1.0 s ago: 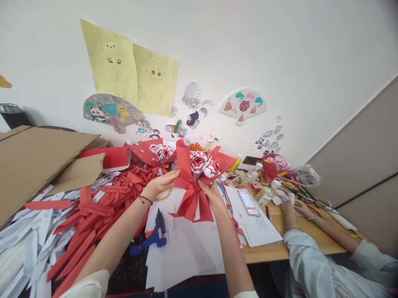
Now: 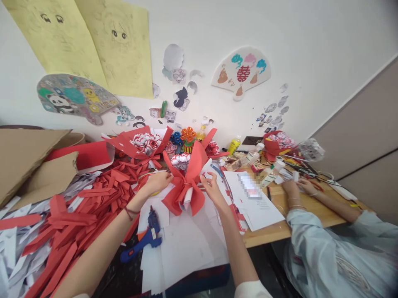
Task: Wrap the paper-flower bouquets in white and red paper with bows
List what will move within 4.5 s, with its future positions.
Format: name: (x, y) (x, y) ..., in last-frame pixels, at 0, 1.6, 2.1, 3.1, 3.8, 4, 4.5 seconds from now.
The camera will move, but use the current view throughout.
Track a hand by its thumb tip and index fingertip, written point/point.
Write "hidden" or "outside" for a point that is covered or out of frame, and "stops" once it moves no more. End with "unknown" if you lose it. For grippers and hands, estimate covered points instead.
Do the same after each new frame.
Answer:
left hand: (176, 177)/(177, 177) (195, 217)/(194, 219) (196, 216)/(194, 214) (193, 211)/(193, 213) (189, 214)/(190, 207) stops
right hand: (203, 176)/(207, 173) (197, 206)/(198, 211) (199, 206)/(199, 210) (196, 206)/(197, 208) (199, 204)/(201, 200) (198, 206)/(194, 201) (194, 203)/(194, 207)

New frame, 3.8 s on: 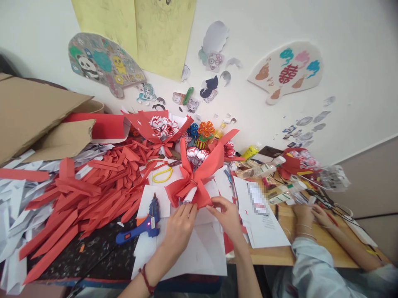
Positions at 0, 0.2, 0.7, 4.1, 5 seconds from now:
paper-flower bouquet in red and white wrap: (198, 171) (199, 170) (198, 169) (207, 149) (207, 146)
left hand: (193, 212)/(196, 206) (192, 212)/(196, 207) (193, 211)/(196, 206) (197, 157)/(196, 153) (200, 154)/(198, 150)
right hand: (207, 206)/(209, 201) (206, 207)/(202, 200) (202, 203)/(201, 207) (203, 160)/(205, 156) (203, 163)/(206, 152)

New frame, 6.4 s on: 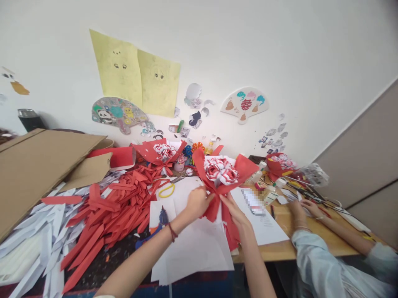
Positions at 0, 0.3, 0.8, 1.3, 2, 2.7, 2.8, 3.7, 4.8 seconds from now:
paper-flower bouquet in red and white wrap: (219, 176) (235, 171) (198, 152) (196, 157) stops
red paper rectangle: hidden hidden hidden hidden hidden (235, 231) (235, 231) (235, 231) (232, 222)
left hand: (212, 194)/(209, 193) (224, 185)/(219, 183) (195, 162)/(193, 160) unknown
right hand: (220, 194)/(221, 183) (226, 186)/(228, 176) (197, 161)/(200, 155) (197, 164)/(197, 159) (208, 167)/(212, 161) (206, 235)/(203, 249) (218, 234)/(215, 241) (214, 216)/(215, 208) (229, 212)/(229, 207)

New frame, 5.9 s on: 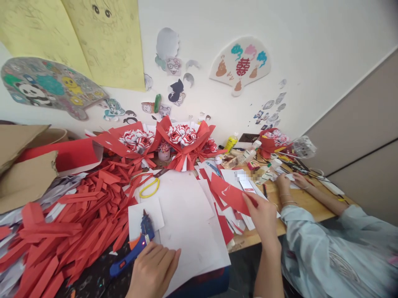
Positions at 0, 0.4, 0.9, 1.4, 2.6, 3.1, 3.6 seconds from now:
red paper rectangle: (231, 195) (208, 200) (211, 190) (213, 185) (209, 169) (228, 192) (225, 226)
yellow-handled scissors: (153, 184) (153, 184) (154, 184) (155, 183) (167, 176) (162, 176) (157, 180)
left hand: (175, 249)/(171, 266) (191, 233)/(192, 219) (151, 184)/(148, 185) (155, 181)/(151, 175) (172, 182)/(169, 169) (167, 178)/(163, 170) (157, 180)/(152, 178)
right hand: (246, 194)/(244, 194) (215, 197)/(212, 194) (227, 192)/(225, 189) (234, 191)/(232, 187) (226, 182)/(225, 176) (239, 209)/(241, 202) (243, 228)/(243, 222)

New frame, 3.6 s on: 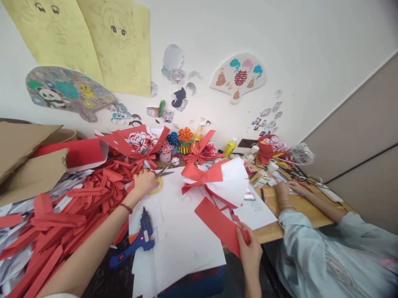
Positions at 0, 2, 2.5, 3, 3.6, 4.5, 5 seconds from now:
paper-flower bouquet in red and white wrap: (218, 179) (232, 161) (239, 165) (232, 162) (227, 160) (223, 161) (218, 161)
red paper rectangle: (221, 225) (208, 225) stops
left hand: (158, 179)/(153, 178) (212, 186)/(213, 173) (210, 189)/(211, 173) (203, 181)/(202, 171) (201, 184)/(199, 183) (197, 184)/(196, 185) (199, 187)/(196, 187)

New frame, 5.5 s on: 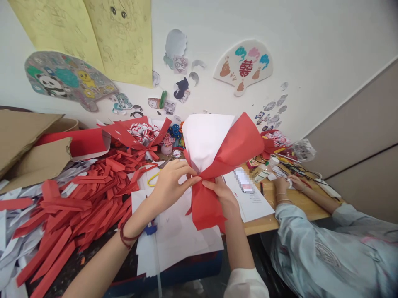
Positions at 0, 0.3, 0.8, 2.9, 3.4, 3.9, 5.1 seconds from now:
paper-flower bouquet in red and white wrap: (215, 157) (211, 159) (210, 160) (215, 160) (197, 159) (188, 147) (192, 128)
left hand: (202, 178)/(195, 180) (203, 178)/(195, 182) (200, 175)/(194, 182) (196, 201)/(195, 202) (191, 187)/(189, 189) (175, 171)/(175, 173) (173, 145)/(171, 141)

